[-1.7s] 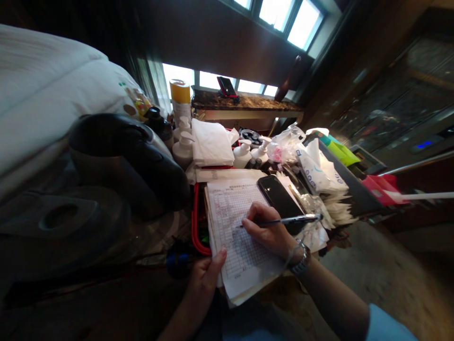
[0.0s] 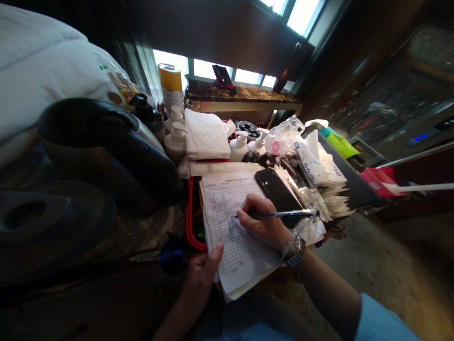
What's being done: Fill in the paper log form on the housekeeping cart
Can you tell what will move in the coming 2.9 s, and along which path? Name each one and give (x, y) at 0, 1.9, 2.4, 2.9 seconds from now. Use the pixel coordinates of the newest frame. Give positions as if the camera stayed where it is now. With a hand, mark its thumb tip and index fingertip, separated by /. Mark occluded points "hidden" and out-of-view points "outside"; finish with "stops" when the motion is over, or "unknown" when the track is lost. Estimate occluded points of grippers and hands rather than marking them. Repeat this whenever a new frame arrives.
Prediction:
ballpoint pen: (278, 214) (263, 225) (263, 225) hidden
left hand: (228, 242)/(234, 255) (325, 289)/(311, 285) (371, 244)/(351, 238) (357, 205)/(347, 202)

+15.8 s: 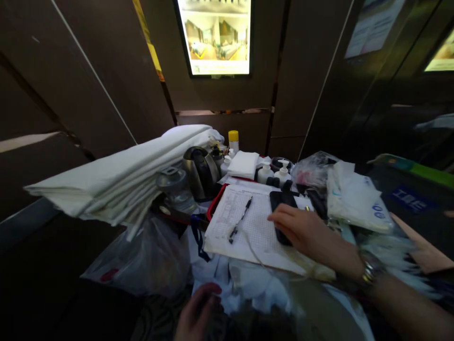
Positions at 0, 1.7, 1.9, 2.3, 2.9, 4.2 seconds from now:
ballpoint pen: (240, 219) (257, 220) (259, 220) (258, 222) stops
left hand: (219, 296)/(220, 296) (193, 229)/(201, 226) (207, 231)/(213, 222) (208, 230)/(213, 227) stops
right hand: (281, 224)/(270, 222) (228, 206)/(232, 213) (230, 204)/(235, 215) (230, 208)/(234, 217) stops

